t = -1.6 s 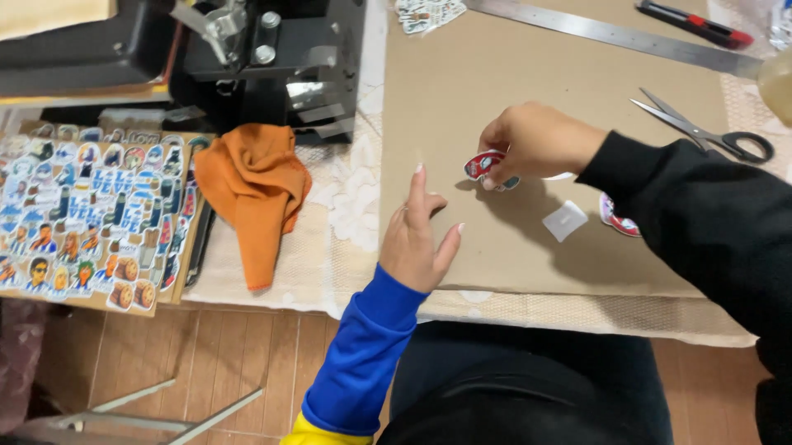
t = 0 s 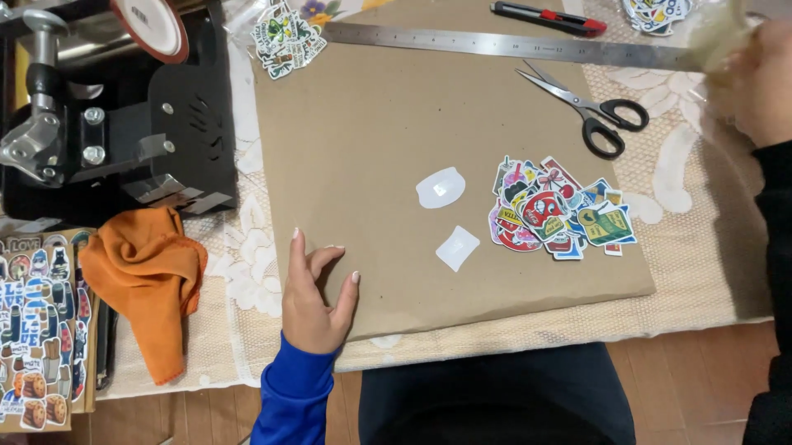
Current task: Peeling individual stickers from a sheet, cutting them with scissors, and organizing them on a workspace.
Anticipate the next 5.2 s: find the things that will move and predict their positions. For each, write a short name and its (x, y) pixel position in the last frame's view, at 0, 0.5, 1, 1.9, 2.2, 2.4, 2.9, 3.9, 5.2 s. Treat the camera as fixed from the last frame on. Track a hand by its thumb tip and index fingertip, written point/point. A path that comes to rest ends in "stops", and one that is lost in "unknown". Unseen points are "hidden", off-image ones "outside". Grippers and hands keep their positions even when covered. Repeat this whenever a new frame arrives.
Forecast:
white oval paper piece: (439, 188) (439, 188) (439, 188) (439, 188) (439, 188) (439, 188) (439, 188) (439, 188) (404, 202)
white square paper piece: (457, 247) (457, 247) (457, 247) (457, 247) (457, 247) (457, 247) (457, 247) (457, 247) (438, 253)
small strip of clear tape: hidden hidden (291, 226) (381, 277) (404, 282) (398, 281) (107, 115) (129, 101) (129, 101)
left hand: (351, 273)/(298, 233) (340, 274)/(284, 235) (337, 274)/(290, 241) (368, 302)/(379, 283) (390, 314)/(399, 291) (379, 317)/(381, 285) (299, 290)/(268, 259) (314, 289)/(304, 265) (410, 267)/(387, 211)
right hand: (717, 62)/(735, 66) (392, 98)/(371, 74) (270, 95)/(269, 41) (398, 271)/(388, 264) (415, 278)/(413, 277) (410, 272)/(415, 282) (123, 111)/(148, 112) unknown

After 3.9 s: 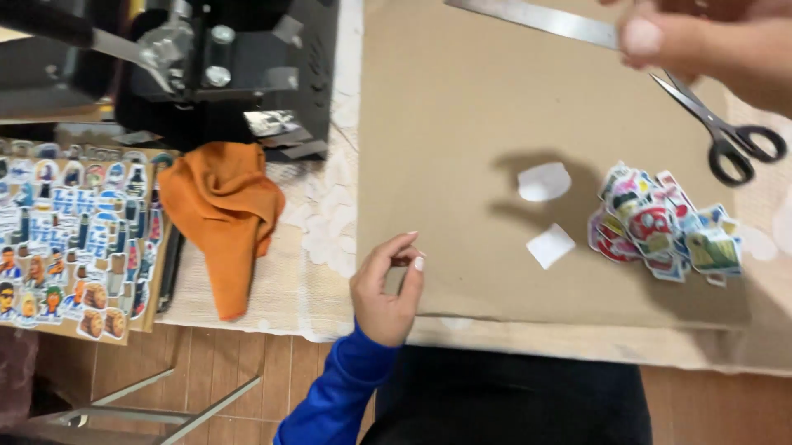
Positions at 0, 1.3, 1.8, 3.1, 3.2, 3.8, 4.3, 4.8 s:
red cartoon sticker: (651, 224) (651, 224) (651, 224) hidden hidden (641, 222) (740, 248) hidden
white oval paper piece: (543, 182) (504, 191) (460, 261) (326, 245) stops
white square paper piece: (551, 245) (540, 249) (517, 307) (326, 197) stops
pile of colorful cut stickers: (662, 225) (662, 225) (662, 225) (662, 225) (662, 225) (675, 227) (776, 254) outside
left hand: (415, 262)/(410, 236) (504, 257)/(490, 197) (462, 319)/(443, 270) (331, 272)/(320, 258) (348, 284)/(322, 265) (628, 282)/(617, 188) (743, 305)/(737, 215) (724, 340)/(734, 228)

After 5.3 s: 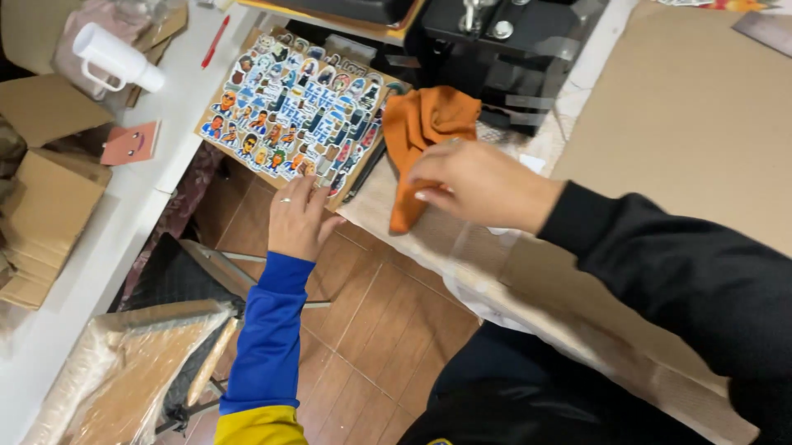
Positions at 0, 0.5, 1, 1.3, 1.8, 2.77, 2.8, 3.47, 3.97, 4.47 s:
orange cloth: (427, 127) (436, 127) (460, 144) stops
stack of sticker-covered sheets: (301, 111) (300, 113) (303, 103) (299, 94) (285, 85) (277, 88) (275, 85) (273, 89) (374, 122) (374, 122)
blank glossy brown backing sheet: hidden hidden hidden (333, 156) (330, 139) (334, 125) (331, 121) (544, 329) outside (761, 197)
left hand: (343, 211)/(328, 186) (322, 189)/(320, 186) (307, 172)/(304, 172) (296, 163)/(286, 155) (260, 136)/(257, 117) (274, 149)/(289, 140) (273, 147)/(284, 135) (269, 159)/(282, 141) (389, 187)/(381, 188) (631, 301)/(668, 241)
right hand: (420, 197)/(418, 188) (403, 167)/(411, 171) (382, 162)/(386, 155) (352, 168)/(360, 159) (341, 185)/(348, 189) (329, 138)/(337, 148) (325, 141)/(333, 148) outside/(715, 413) outside outside

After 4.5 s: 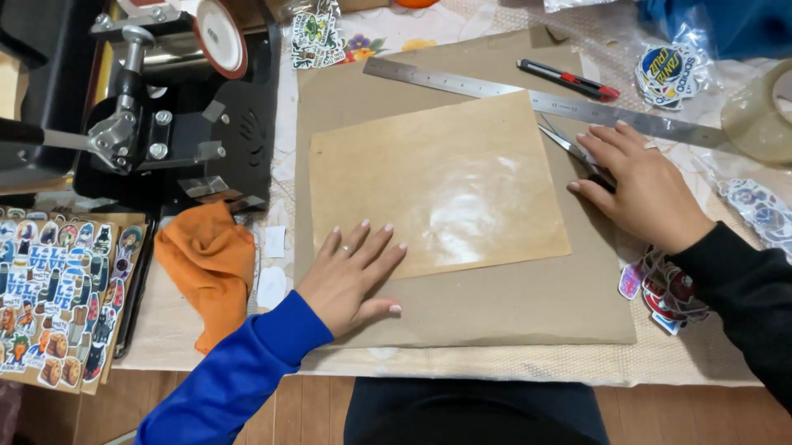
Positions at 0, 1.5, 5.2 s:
black-handled scissors: (582, 156) (599, 115) hidden
steel ruler: (544, 103) (528, 104) hidden
blank glossy brown backing sheet: (436, 188) (423, 212) (437, 273)
left hand: (401, 310)/(403, 247) (369, 324)/(375, 269) outside/(676, 327)
right hand: (576, 188)/(581, 136) (602, 119)/(597, 103) unknown

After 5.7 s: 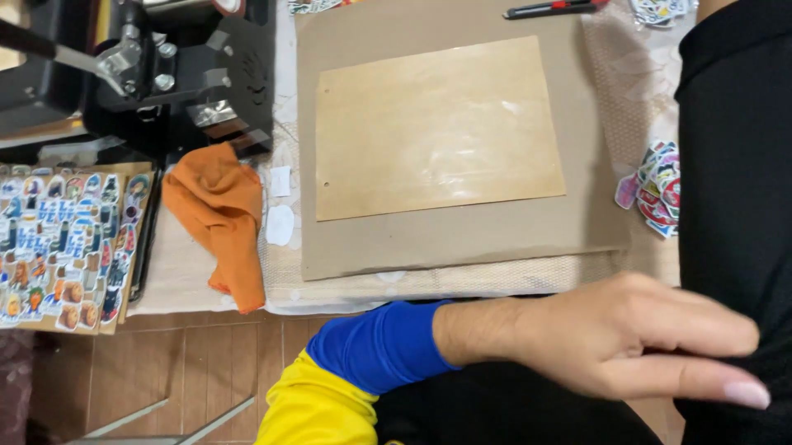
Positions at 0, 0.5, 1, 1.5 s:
roll of clear packing tape: hidden hidden outside (516, 102)
blank glossy brown backing sheet: (436, 129) (443, 132) (452, 135) (427, 121)
left hand: (739, 394)/(682, 365) (516, 249)/(509, 203) (485, 235)/(475, 174) (499, 162)/(463, 76)

